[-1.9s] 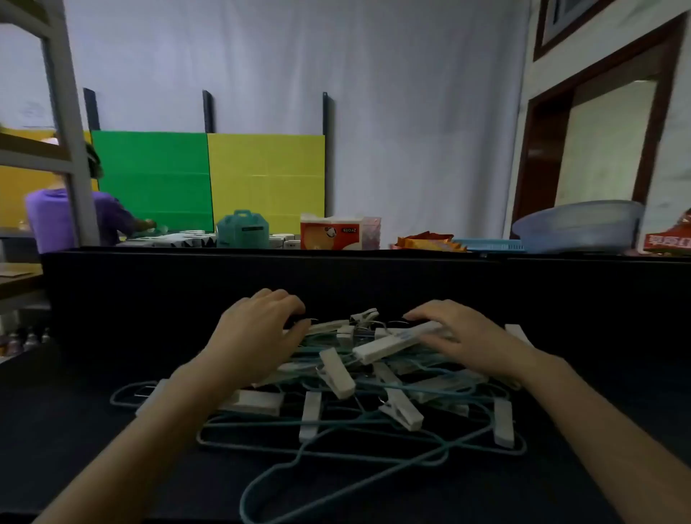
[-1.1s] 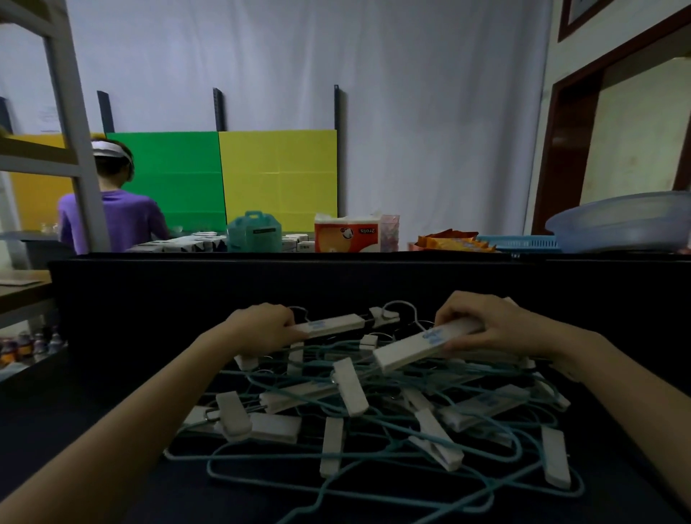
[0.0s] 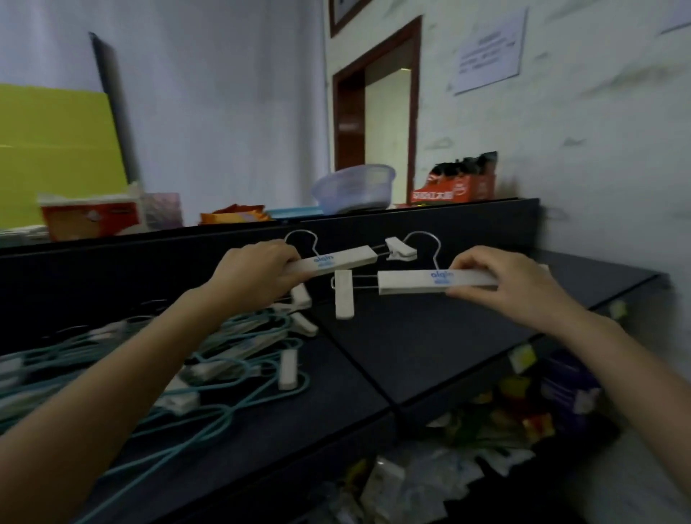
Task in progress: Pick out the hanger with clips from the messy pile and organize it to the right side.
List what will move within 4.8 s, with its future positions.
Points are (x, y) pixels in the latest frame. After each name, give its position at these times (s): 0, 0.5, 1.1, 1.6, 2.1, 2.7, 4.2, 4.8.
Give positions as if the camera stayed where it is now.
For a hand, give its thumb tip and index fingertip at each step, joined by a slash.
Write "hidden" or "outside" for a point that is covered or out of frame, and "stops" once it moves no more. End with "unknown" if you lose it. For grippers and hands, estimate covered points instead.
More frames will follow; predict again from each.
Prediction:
white clip hanger: (442, 280) (626, 288) (656, 267) (611, 264) (576, 269) stops
white clip hanger: (325, 263) (502, 272) (556, 262) stops
white clip hanger: hidden hidden hidden hidden hidden hidden (238, 309) (242, 265)
left hand: (316, 261)/(301, 258) (506, 270)/(482, 266) (561, 260)/(538, 260) (557, 261)/(541, 261) (541, 249)/(528, 254) (492, 268)/(475, 272) (145, 339)/(132, 346) (103, 318)/(94, 320)
right hand: (447, 290)/(448, 274) (643, 298)/(645, 286) (668, 269)/(677, 261) (626, 263)/(624, 255) (593, 266)/(581, 260) (538, 256)/(523, 250) (245, 300)/(241, 296) (242, 270)/(247, 265)

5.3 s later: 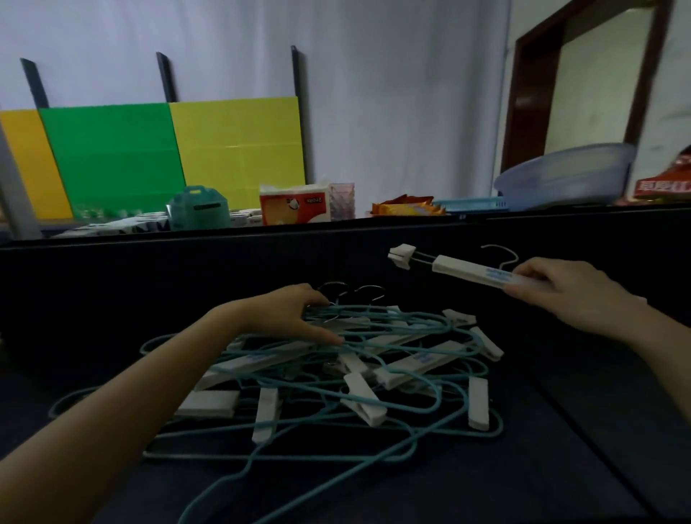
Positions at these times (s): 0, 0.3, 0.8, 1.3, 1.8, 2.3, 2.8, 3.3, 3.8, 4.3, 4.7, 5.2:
white clip hanger: (498, 278) (502, 281) (587, 299) outside outside outside outside outside outside stops
teal wire hanger: (333, 316) (332, 304) (334, 294) (405, 296) (624, 365) (684, 394) (690, 391) stops
left hand: (343, 336)/(334, 301) (347, 329)/(328, 286) (357, 317)/(339, 266) (452, 321)/(397, 278) outside/(623, 337) outside/(687, 368) outside outside outside outside/(683, 454) outside (373, 491)/(346, 487)
right hand: (501, 286)/(504, 280) (505, 290)/(508, 284) (599, 313)/(595, 299) outside outside outside outside outside outside outside outside/(653, 464) (509, 360)/(489, 351)

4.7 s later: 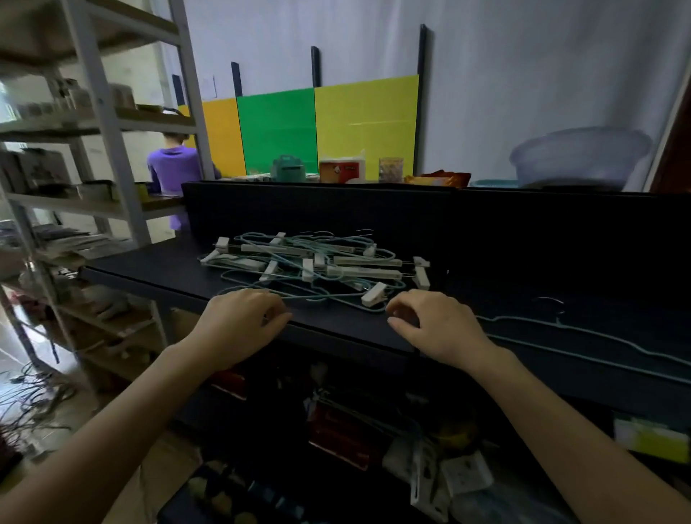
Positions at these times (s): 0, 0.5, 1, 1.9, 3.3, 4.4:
teal wire hanger: hidden hidden (294, 236) (259, 214) (308, 210) (560, 331)
teal wire hanger: hidden hidden (341, 242) (335, 237) (395, 229) outside
left hand: (294, 304)/(291, 306) (256, 268)/(256, 273) (275, 237)/(274, 231) (239, 218)/(265, 207) (296, 220)/(323, 201) (575, 355)/(528, 313)
right hand: (385, 310)/(383, 301) (345, 246)/(348, 246) (339, 220)/(350, 223) (329, 230)/(364, 249) (395, 251)/(442, 229) outside

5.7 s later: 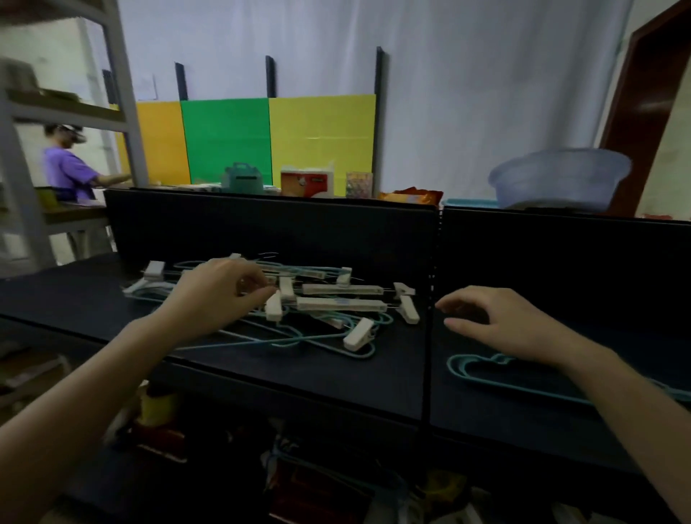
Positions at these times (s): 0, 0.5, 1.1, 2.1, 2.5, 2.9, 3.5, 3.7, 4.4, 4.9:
teal wire hanger: hidden (289, 268) (308, 271) (308, 259) (295, 251) (298, 260) (308, 241) (309, 234) (344, 219) (514, 235)
teal wire hanger: hidden (243, 271) (243, 271) (232, 266) (232, 259) (235, 266) (240, 265) (242, 245) (241, 214) (390, 263)
left hand: (278, 284)/(271, 285) (189, 250)/(188, 247) (207, 267)/(220, 255) (186, 259)/(212, 245) (186, 256)/(211, 241) (194, 260)/(219, 240) (196, 255)/(221, 242) (179, 236)/(213, 240) (176, 213)/(214, 196) (329, 262)/(351, 222)
right hand: (441, 320)/(431, 304) (287, 247)/(301, 240) (292, 264)/(328, 270) (287, 257)/(316, 250) (274, 256)/(304, 245) (276, 267)/(308, 257) (288, 249)/(311, 241) (289, 244)/(312, 237) (328, 238)/(339, 225) (522, 266)/(522, 251)

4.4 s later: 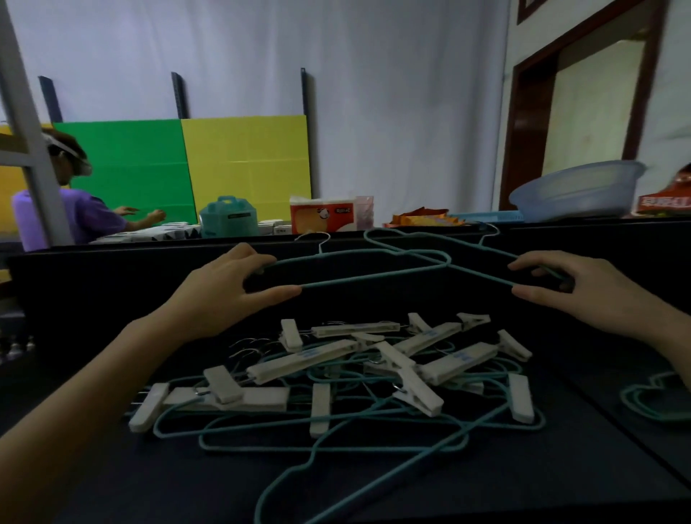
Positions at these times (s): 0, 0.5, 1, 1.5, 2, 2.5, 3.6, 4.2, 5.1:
teal wire hanger: (475, 259) outside outside outside outside stops
teal wire hanger: (322, 269) (548, 304) (690, 378) outside outside stops
white clip hanger: (355, 328) (355, 328) (355, 328) (355, 328) (355, 328) (355, 328) (352, 330) (284, 282) (327, 269)
white clip hanger: (303, 360) (303, 360) (303, 360) (303, 360) (303, 360) (303, 360) (303, 360) (316, 358) (418, 292)
left hand: (297, 290)/(283, 250) (614, 332)/(522, 264) outside/(681, 355) outside/(663, 371) (649, 392)/(619, 383) (474, 379)/(462, 375) (343, 335)/(325, 338) (260, 290)/(251, 280) (294, 292)/(289, 267)
right hand: (511, 290)/(503, 270) outside outside outside outside (658, 356)/(619, 338) (471, 331)/(454, 330) (358, 342)/(341, 322) (434, 294)/(428, 275)

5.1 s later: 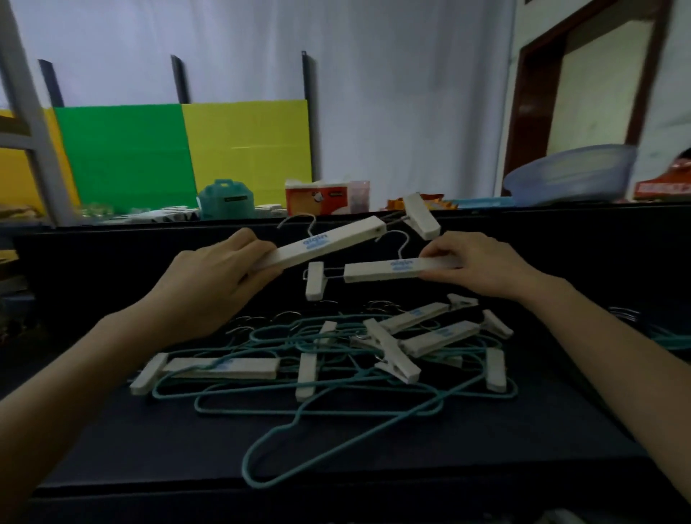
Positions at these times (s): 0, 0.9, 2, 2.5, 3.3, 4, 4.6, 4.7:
white clip hanger: (315, 244) outside outside outside outside hidden hidden hidden
white clip hanger: (402, 268) outside outside outside outside hidden hidden hidden
left hand: (281, 263)/(279, 242) outside outside outside outside (549, 469)/(507, 450) (427, 320)/(410, 322) (426, 314)/(410, 316)
right hand: (418, 270)/(414, 253) outside outside outside outside (616, 350)/(591, 348) (450, 310)/(431, 294) (442, 318)/(427, 307)

